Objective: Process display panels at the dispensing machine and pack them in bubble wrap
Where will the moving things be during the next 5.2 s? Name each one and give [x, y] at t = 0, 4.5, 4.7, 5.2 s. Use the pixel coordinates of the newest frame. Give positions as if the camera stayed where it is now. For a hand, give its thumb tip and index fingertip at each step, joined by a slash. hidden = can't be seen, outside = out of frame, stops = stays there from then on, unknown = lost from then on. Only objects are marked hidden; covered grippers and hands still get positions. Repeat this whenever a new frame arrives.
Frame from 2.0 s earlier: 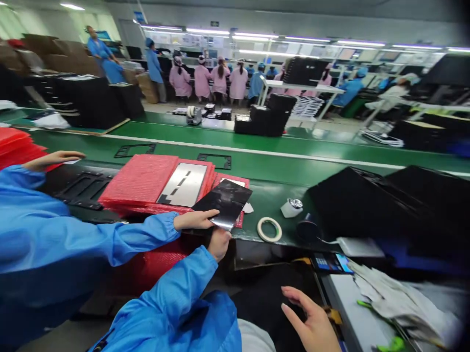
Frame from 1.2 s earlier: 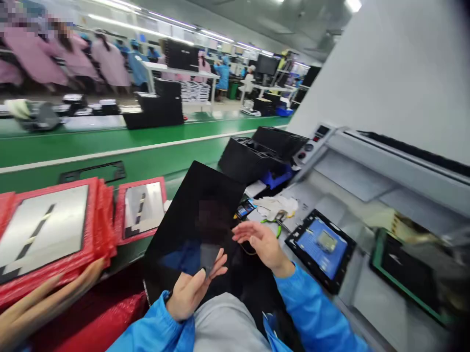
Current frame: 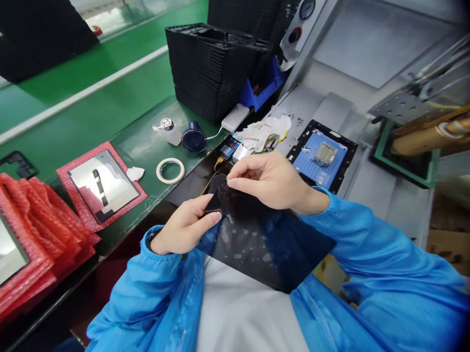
black glass panel with protective film: [258, 237] [262, 261] [264, 254] [228, 242]
left hand: [222, 221]/[226, 201] [203, 252]/[208, 269] [197, 239]/[202, 253] [143, 261]/[154, 272]
right hand: [228, 181]/[229, 183] [215, 165]/[219, 173] [217, 166]/[214, 170] [154, 179]/[152, 179]

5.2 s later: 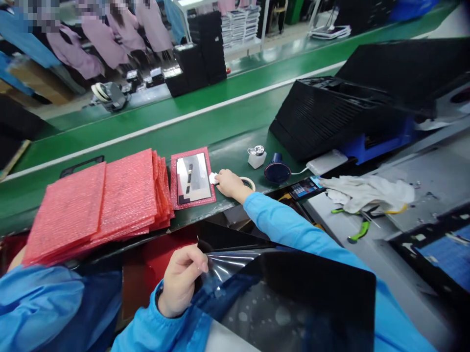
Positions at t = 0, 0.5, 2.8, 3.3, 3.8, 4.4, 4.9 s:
black glass panel with protective film: [286, 296] [295, 287] [293, 302] [306, 313] [319, 323] [321, 327] [319, 313]
small white wipe: [214, 178] [226, 168] hidden hidden [268, 207] [272, 220] [274, 223]
left hand: [206, 257]/[205, 270] [221, 249]/[219, 261] [242, 274]/[243, 294] [256, 281]/[256, 298] [259, 310]/[259, 331] [261, 320]/[251, 331] [273, 321]/[260, 332]
right hand: [220, 184]/[217, 183] [230, 171]/[226, 167] unknown

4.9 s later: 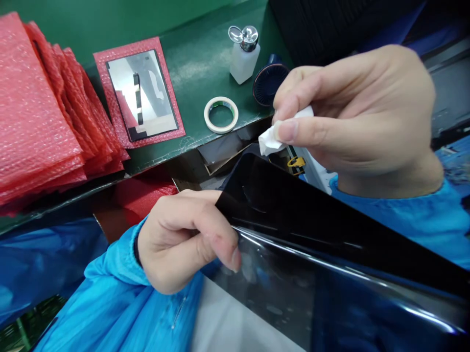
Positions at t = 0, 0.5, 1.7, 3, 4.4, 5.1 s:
black glass panel with protective film: hidden hidden hidden [210, 175] [185, 82] [185, 82]
small white wipe: [274, 138] [281, 133] hidden [188, 102] hidden hidden
left hand: [252, 275]/[234, 280] [224, 223]/[219, 248] unknown
right hand: [264, 126]/[271, 131] [276, 129]/[287, 137] [266, 232]/[279, 225] [235, 128]/[233, 127] [386, 210]/[386, 216] [294, 174]/[302, 160]

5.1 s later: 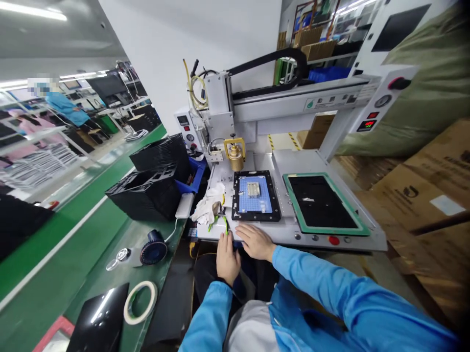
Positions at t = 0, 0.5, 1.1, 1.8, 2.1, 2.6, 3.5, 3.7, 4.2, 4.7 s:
left hand: [234, 253]/[230, 235] [231, 256]/[229, 237] [233, 256]/[231, 237] [233, 254]/[231, 233] [222, 260]/[220, 240] [210, 238]/[203, 226] [211, 238]/[208, 224] [210, 238]/[205, 224] [220, 268]/[207, 251] outside
right hand: [242, 245]/[233, 234] [239, 251]/[231, 234] [241, 251]/[233, 236] [242, 248]/[234, 232] [247, 246]/[239, 232] [252, 246]/[246, 229] [254, 246]/[246, 228] [252, 246]/[244, 227] [260, 245]/[255, 228] [254, 236]/[250, 222]

